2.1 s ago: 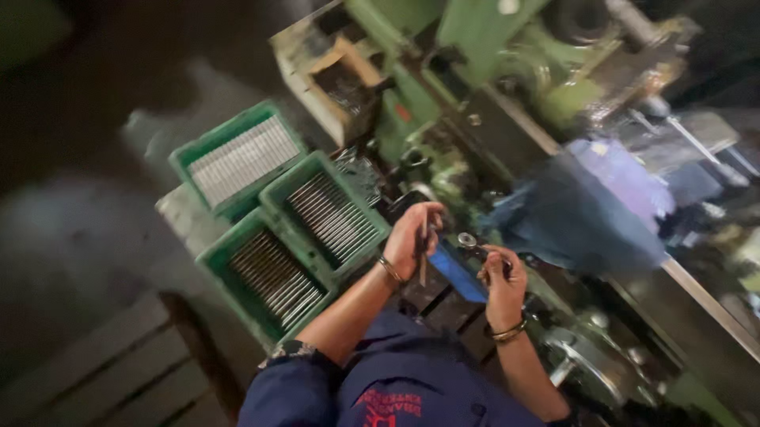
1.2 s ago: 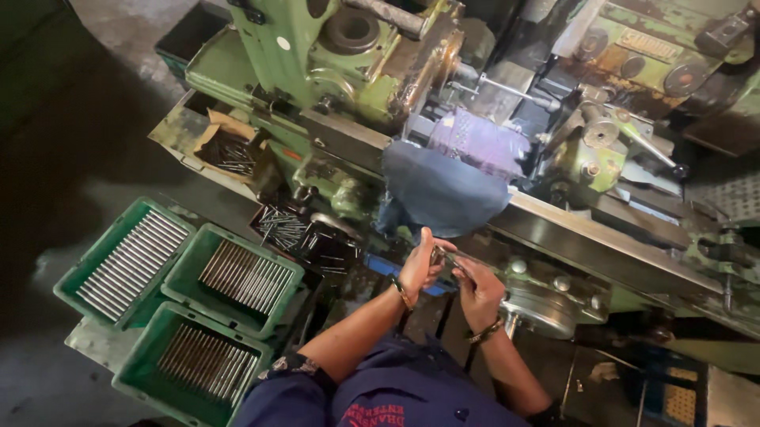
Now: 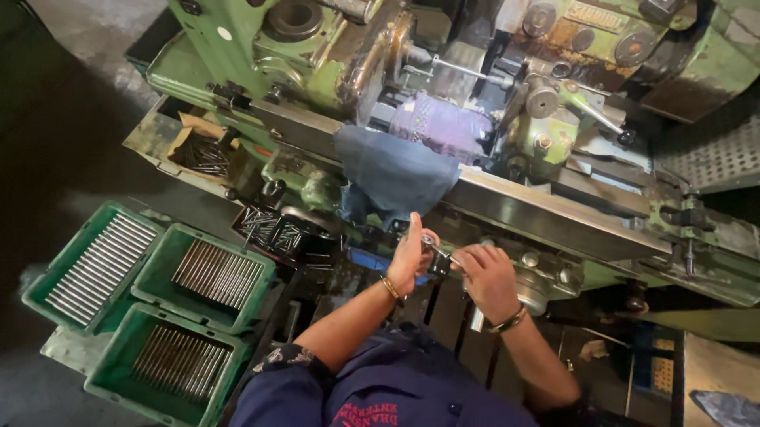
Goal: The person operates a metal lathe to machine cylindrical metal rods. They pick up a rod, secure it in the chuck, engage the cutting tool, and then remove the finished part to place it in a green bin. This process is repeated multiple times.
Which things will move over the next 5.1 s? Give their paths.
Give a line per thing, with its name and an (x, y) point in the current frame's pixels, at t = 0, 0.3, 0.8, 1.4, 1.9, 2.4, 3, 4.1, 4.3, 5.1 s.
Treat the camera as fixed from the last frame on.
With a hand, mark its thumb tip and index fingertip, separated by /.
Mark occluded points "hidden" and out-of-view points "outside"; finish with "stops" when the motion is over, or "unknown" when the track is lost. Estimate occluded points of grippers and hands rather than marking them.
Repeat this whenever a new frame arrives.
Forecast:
steel rod: (413, 270) (414, 285) (431, 278) (431, 298) (443, 306) (455, 303) (430, 286) (447, 67) (448, 62) (444, 73)
steel rod: (460, 69) (460, 69) (460, 69) (460, 69) (460, 69) (460, 69) (460, 69) (460, 69) (451, 62) (446, 79)
small metal ring clamp (lathe dog): (429, 242) (432, 250) (429, 241) (434, 253) (442, 259) (455, 259) (421, 245) (424, 59) (422, 56) hidden
hex key: (450, 257) (447, 261) (467, 240) (464, 253) (464, 250) (490, 254) (491, 248) hidden hidden hidden
tailstock lever with black knob: (600, 119) (600, 119) (600, 119) (600, 119) (600, 119) (600, 119) (600, 119) (576, 124) (575, 125) (570, 127)
left hand: (413, 215)/(431, 247) (418, 222)/(436, 254) (442, 231)/(441, 234) (451, 244)/(442, 257) (448, 245)/(441, 258) (468, 246)/(458, 247) (427, 243)/(423, 248) (446, 61)/(448, 72) (444, 58)/(448, 66) (445, 75)/(442, 81)
right hand: (456, 269)/(456, 259) (454, 272)/(456, 263) (465, 240)/(462, 240) (467, 258)/(466, 248) (458, 254)/(463, 246) (478, 251)/(483, 248) (482, 242)/(475, 243) (593, 135)/(599, 136) (591, 138)/(595, 141) (587, 145)/(591, 155)

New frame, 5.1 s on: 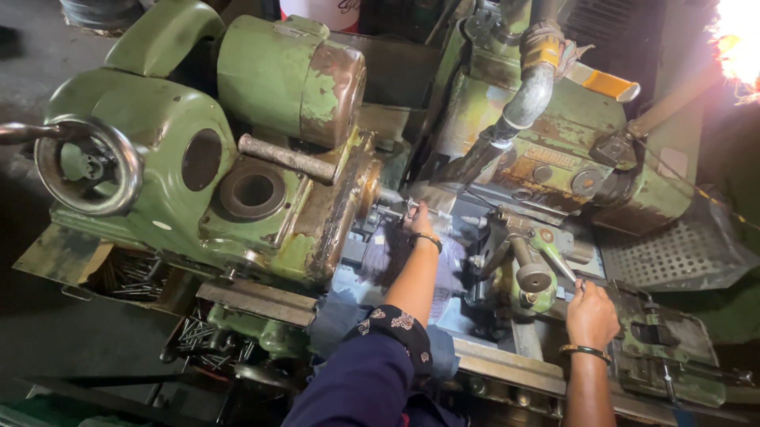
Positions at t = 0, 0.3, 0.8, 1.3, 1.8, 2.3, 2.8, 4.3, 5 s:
steel rod: (430, 216) (428, 211) (435, 206) (437, 207) (445, 206) (445, 206) (445, 206) hidden hidden
steel rod: (427, 210) (428, 216) (426, 229) (435, 229) (457, 268) (504, 354) outside outside outside
small metal ring clamp (lathe dog): hidden hidden hidden hidden hidden (479, 300) (423, 381) outside outside
tailstock lever with black knob: (560, 264) (561, 265) (563, 261) (572, 260) (594, 268) stops
silver feed handwheel: (505, 421) (505, 421) (505, 421) (505, 421) (505, 421) (505, 421) (505, 421) (496, 401) (486, 399)
left hand: (422, 195)/(418, 197) (420, 192)/(413, 196) (420, 195)/(418, 196) (420, 192)/(423, 196) (424, 194)/(419, 193) (452, 296)/(453, 287) (417, 378)/(416, 364) outside outside
right hand: (579, 282)/(582, 290) (579, 282)/(584, 286) (580, 278)/(584, 289) (590, 276)/(593, 267) outside/(669, 413) (555, 378)/(559, 368) (513, 390)/(519, 374) (480, 395)/(487, 384) (485, 398)/(493, 384)

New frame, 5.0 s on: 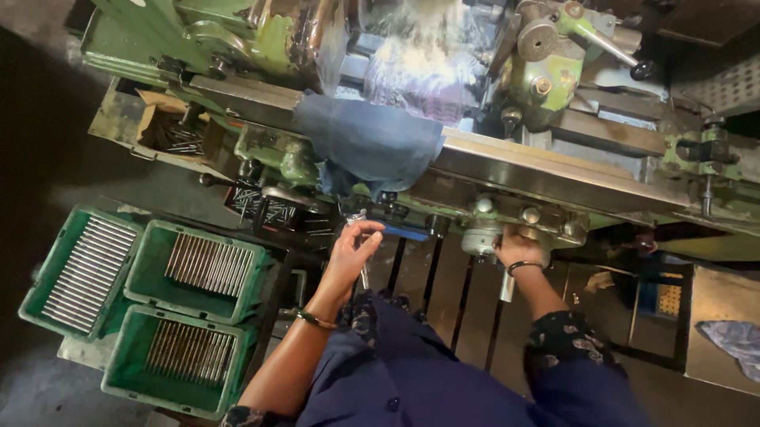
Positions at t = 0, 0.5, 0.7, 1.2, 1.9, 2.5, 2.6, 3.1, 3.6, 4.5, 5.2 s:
steel rod: (362, 259) (384, 257) (382, 256) (366, 228) (364, 236) (354, 250) (348, 247) (302, 247) (251, 224) (208, 244) hidden
small metal ring clamp (lathe dog): (357, 219) (382, 221) (385, 224) (368, 226) (366, 234) hidden hidden hidden hidden (331, 223) (301, 214)
hex key: hidden hidden hidden (401, 212) (400, 212) hidden hidden hidden hidden hidden (325, 216)
left hand: (380, 237)/(381, 231) (395, 234)/(389, 212) (399, 225)/(390, 216) (385, 221)/(376, 221) (383, 228)/(373, 226) (377, 237)/(358, 246) (372, 237)/(352, 245) (324, 230)/(307, 239) (263, 208)/(267, 221) (205, 233)/(210, 227) (200, 320)/(197, 317)
right hand: (495, 236)/(507, 225) (493, 243)/(500, 225) (459, 240)/(464, 236) (410, 211)/(401, 206) (409, 207)/(400, 220) (395, 226)/(390, 236) (393, 224)/(387, 235) (350, 219)/(341, 228) (278, 216)/(288, 217) (343, 223)/(345, 223) (313, 211)/(315, 209)

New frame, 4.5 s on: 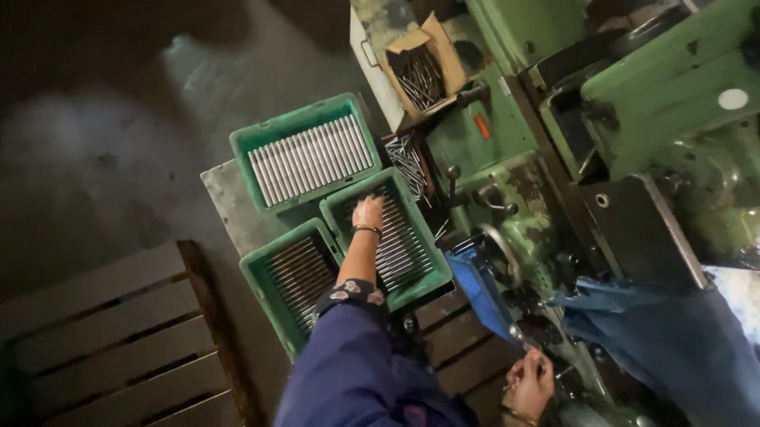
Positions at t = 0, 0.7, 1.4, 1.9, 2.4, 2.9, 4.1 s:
steel rod: hidden hidden hidden (370, 281) (539, 395) outside outside
small metal ring clamp (lathe dog): (517, 333) (512, 311) (499, 312) (507, 321) (577, 378) outside outside
hex key: hidden (538, 343) (526, 340) (535, 359) outside outside outside
left hand: (379, 201)/(384, 197) (315, 273)/(314, 266) (334, 324)/(333, 324) (376, 287)/(372, 283) (571, 350)/(586, 367) (620, 415)/outside outside
right hand: (534, 352)/(530, 349) (531, 327)/(531, 325) (520, 329)/(518, 325) (532, 343)/(524, 339) (597, 411)/(589, 400) outside outside

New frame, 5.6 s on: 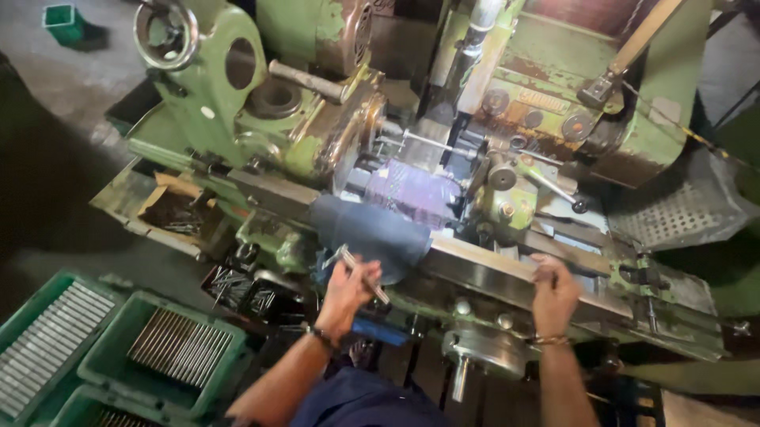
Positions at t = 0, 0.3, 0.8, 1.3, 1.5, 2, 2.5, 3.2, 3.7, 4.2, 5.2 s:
steel rod: (429, 141) (429, 141) (429, 141) (425, 155) (423, 159) (422, 168) (427, 175) (452, 152) (430, 237) (392, 281) (336, 290)
steel rod: (366, 276) (436, 161) (431, 164) (430, 162) (428, 163) (431, 162) (433, 165) (436, 137) (436, 137) (436, 137) hidden
small metal ring clamp (lathe dog): (404, 136) (404, 136) (404, 136) (403, 149) (402, 152) hidden hidden (437, 129) (420, 210) (381, 248) hidden
small metal ring clamp (lathe dog): (343, 253) (413, 142) (409, 160) (411, 156) (410, 157) (409, 157) (408, 160) (414, 133) (414, 133) hidden hidden
tailstock lever with black knob: (552, 187) (547, 194) (539, 202) (538, 203) (537, 202) (538, 201) (543, 192) (553, 183) stops
left hand: (362, 267)/(360, 261) (428, 153)/(430, 156) (421, 140)/(423, 148) (423, 150)/(424, 154) (422, 151)/(422, 155) (421, 150)/(423, 154) (422, 150)/(424, 156) (436, 149)/(439, 144) (411, 231)/(418, 227) (377, 268)/(385, 264) (323, 263)/(336, 256)
right hand: (543, 261)/(536, 258) (563, 203)/(567, 205) (553, 213)/(561, 218) (551, 216)/(557, 224) (551, 216)/(556, 226) (551, 214)/(558, 222) (560, 206)/(563, 201) (549, 321)/(553, 320) (499, 307)/(502, 317) (425, 258)/(433, 246) (373, 294)/(377, 281)

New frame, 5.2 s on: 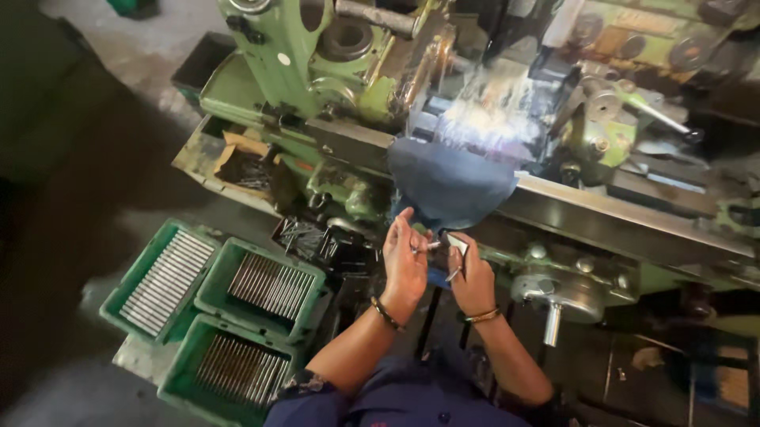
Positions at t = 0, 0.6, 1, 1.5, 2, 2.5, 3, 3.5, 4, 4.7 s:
steel rod: (422, 247) (401, 249) (386, 251) (389, 254) (406, 252) (400, 242) (371, 234) (347, 227) (350, 272) (400, 238)
small metal ring clamp (lathe dog): hidden hidden hidden hidden hidden (379, 210) (353, 231) (333, 247) (317, 260) (403, 234)
hex key: (455, 272) (439, 303) (423, 273) (424, 270) (436, 284) (435, 270) hidden hidden hidden (428, 228)
small rectangular metal gauge: (457, 244) (435, 273) (427, 250) (417, 255) (437, 262) (434, 250) (446, 262) (457, 272) (510, 244) hidden
left hand: (400, 219)/(411, 211) (368, 201)/(366, 201) (362, 213)/(364, 220) (379, 220)/(376, 222) (410, 226)/(404, 229) (382, 205)/(378, 209) (448, 233)/(439, 235) (329, 205)/(325, 211) (336, 248)/(313, 252) (418, 226)/(411, 229)
right hand: (453, 250)/(456, 237) (433, 271)/(442, 253) (420, 253)/(428, 237) (419, 253)/(423, 239) (428, 265)/(436, 248) (431, 255)/(437, 240) (441, 258)/(451, 239) (457, 272)/(457, 263) (501, 231)/(505, 224) (439, 221)/(423, 233)

